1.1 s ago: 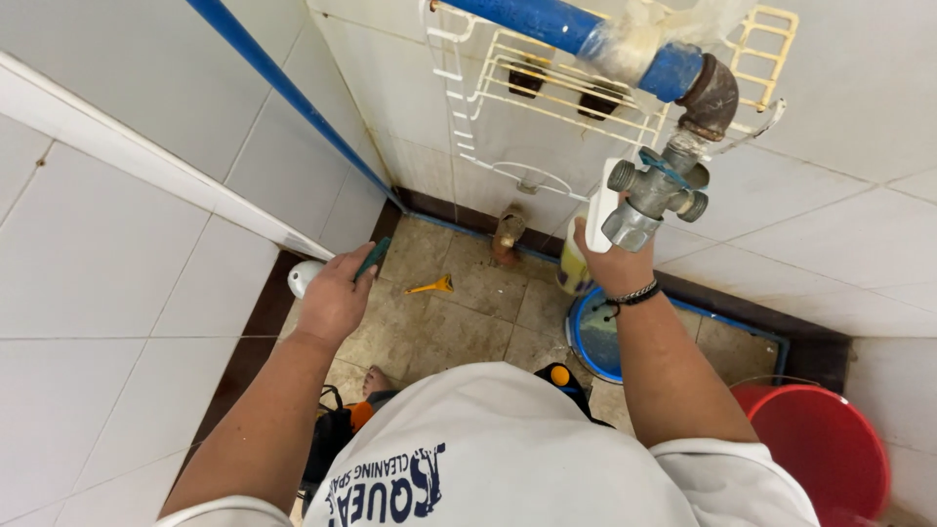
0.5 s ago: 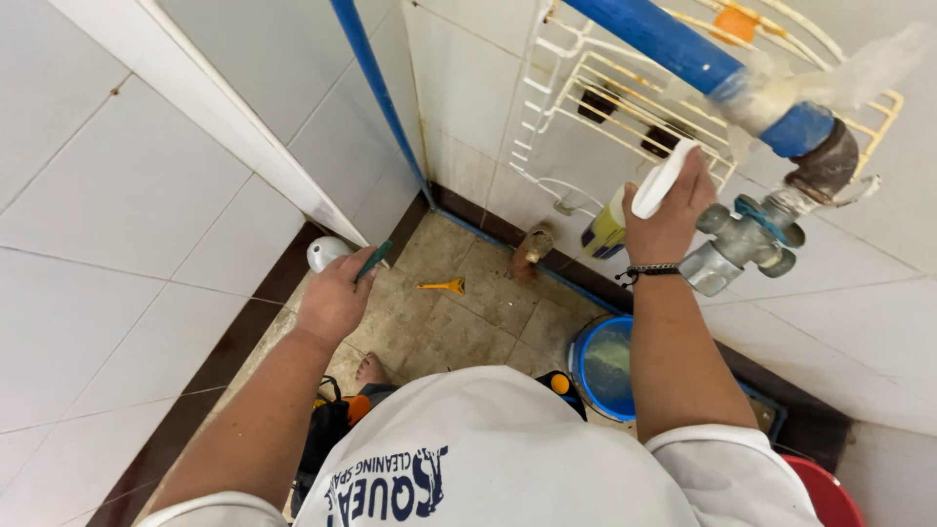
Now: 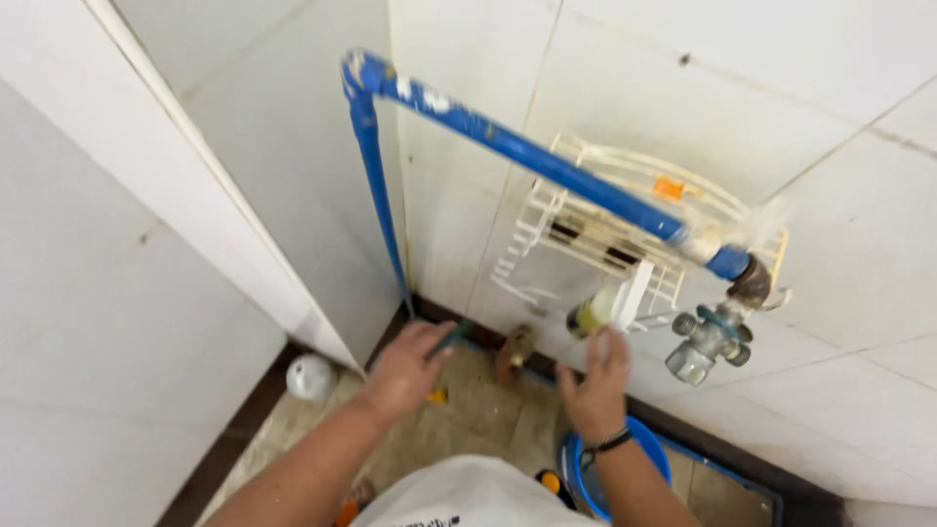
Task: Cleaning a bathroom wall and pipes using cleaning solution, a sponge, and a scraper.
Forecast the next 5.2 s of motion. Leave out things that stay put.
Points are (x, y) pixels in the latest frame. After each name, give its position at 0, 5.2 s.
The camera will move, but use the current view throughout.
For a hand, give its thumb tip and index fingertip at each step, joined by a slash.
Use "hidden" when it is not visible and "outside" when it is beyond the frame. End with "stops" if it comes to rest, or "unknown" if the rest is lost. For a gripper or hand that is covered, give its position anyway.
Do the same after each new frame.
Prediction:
green scouring pad: (448, 340) (527, 136)
left hand: (447, 360)/(451, 333) (114, 109)/(161, 95)
right hand: (560, 368)/(593, 332) (455, 156)/(515, 132)

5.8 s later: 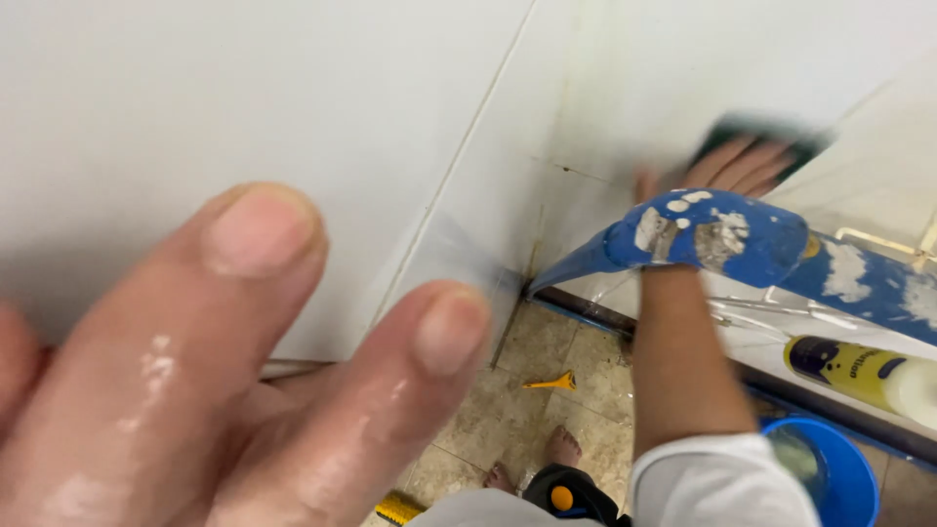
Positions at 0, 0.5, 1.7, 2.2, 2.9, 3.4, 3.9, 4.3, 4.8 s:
green scouring pad: (758, 152) outside hidden (795, 111) outside (749, 177) (889, 141) outside outside
left hand: (472, 242)/(545, 165) (434, 388)/(429, 318) (490, 341)/(539, 266) (506, 387)/(537, 287) (456, 372)/(495, 308) (370, 361)/(439, 289) (490, 354)/(518, 323) (468, 352)/(528, 306) (429, 400)/(494, 358)
right hand: (643, 173)/(751, 138) (751, 35)/outside (758, 63)/outside (666, 154)/(776, 103) (785, 87)/outside (647, 202)/(729, 166) (716, 155)/(878, 130) (648, 89)/(688, 3) (623, 28)/outside

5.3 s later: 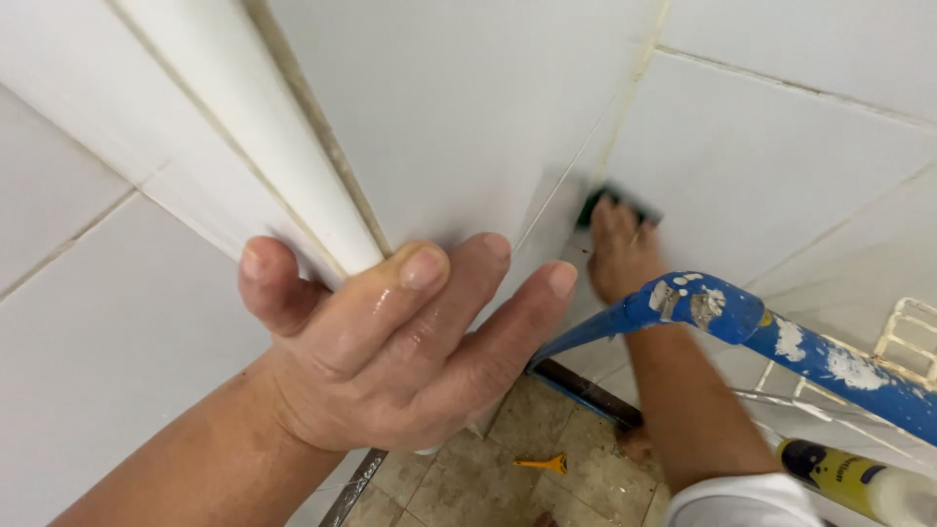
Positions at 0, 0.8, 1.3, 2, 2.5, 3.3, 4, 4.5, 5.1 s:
green scouring pad: (616, 214) (673, 171) (622, 228) (768, 234) (724, 267) (770, 268) (849, 204) outside outside
left hand: (493, 322)/(533, 290) (486, 308)/(520, 262) (434, 282)/(511, 234) (425, 257)/(491, 221) (480, 240)/(527, 183) (449, 242)/(503, 184) (441, 246)/(483, 192) (452, 261)/(476, 210) (467, 253)/(479, 202)
right hand: (598, 260)/(600, 207) (645, 220)/(654, 166) (614, 255)/(623, 227) (675, 234)/(766, 220) (660, 268)/(724, 265) (686, 250)/(774, 260) (713, 183)/(855, 189) outside outside

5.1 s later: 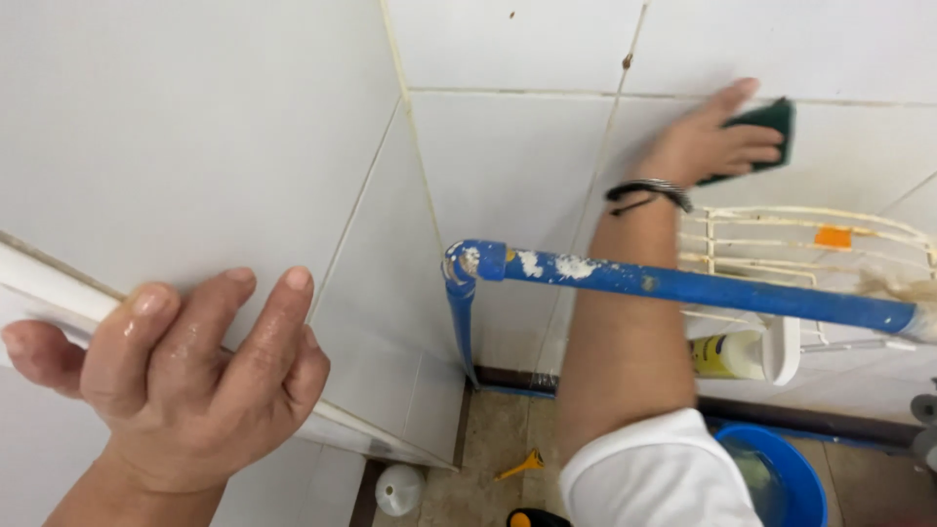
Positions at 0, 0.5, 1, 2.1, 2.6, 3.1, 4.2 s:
green scouring pad: (750, 139) (653, 175) (601, 162) (617, 178) (644, 187) (743, 129) (613, 227)
left hand: (298, 346)/(290, 299) (309, 347)/(314, 298) (298, 342)/(296, 291) (307, 354)/(295, 303) (287, 343)/(282, 290) (287, 346)/(277, 292) (290, 332)/(281, 281)
right hand: (750, 87)/(776, 142) (607, 142)/(673, 171) (564, 145)/(636, 154) (549, 183)/(633, 170) (579, 183)/(660, 174) (643, 108)/(736, 114) (563, 218)/(632, 223)

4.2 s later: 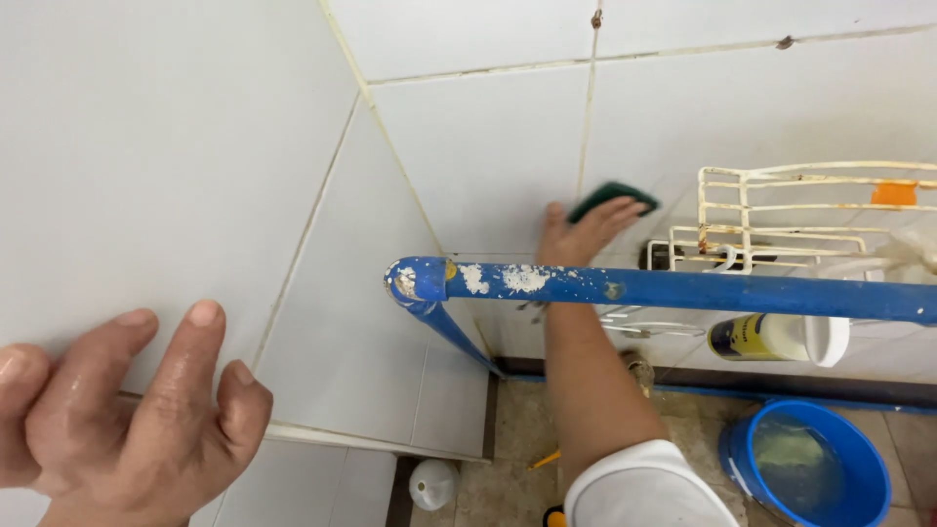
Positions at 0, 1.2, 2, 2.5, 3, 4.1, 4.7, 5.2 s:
green scouring pad: (612, 205) (588, 239) outside outside (843, 87) (765, 91) (814, 153) (823, 159)
left hand: (223, 370)/(198, 317) (221, 372)/(205, 310) (629, 460)/(682, 412) (683, 385)/(706, 350) (708, 347)/(727, 319) (736, 326)/(736, 277) (728, 308)/(714, 278) (706, 292)/(706, 279)
right hand: (555, 198)/(633, 198) (581, 258)/(600, 222) outside outside/(931, 119) (838, 129)/(766, 104) (773, 127)/(707, 106) (866, 160)/(795, 153) (885, 165)/(810, 150)

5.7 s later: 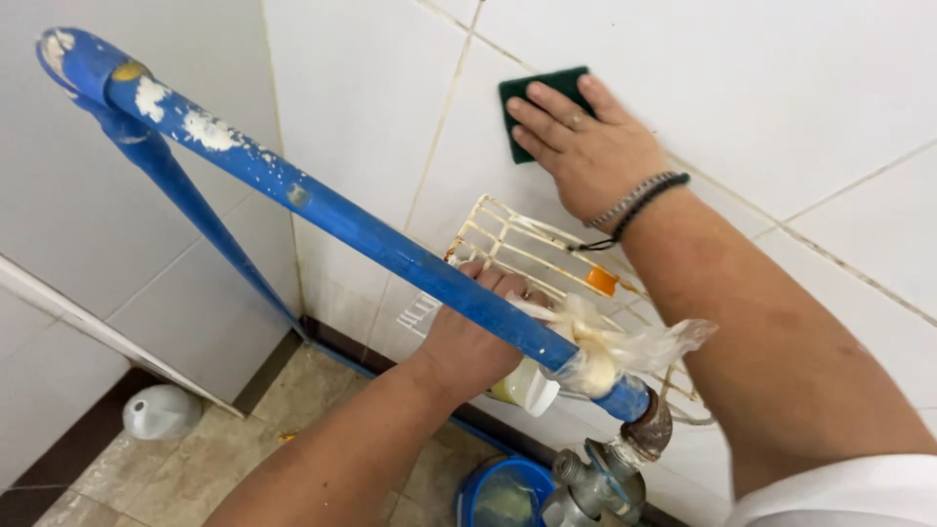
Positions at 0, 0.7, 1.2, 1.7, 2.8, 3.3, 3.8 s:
spray bottle with yellow label: (521, 386) (521, 386) (521, 386) (521, 386) (521, 386) (595, 404) (609, 395)
green scouring pad: (546, 113) (606, 97) (723, 277) (841, 457) outside (507, 517) (507, 517)
left hand: (531, 323)/(539, 301) (572, 364)/(591, 333) (414, 346)/(438, 314) (363, 393)/(380, 362) (564, 488)/(585, 438) (622, 405)/(614, 376) (587, 412)/(578, 375)
right hand: (577, 169)/(533, 134) (612, 155)/(575, 116) unknown

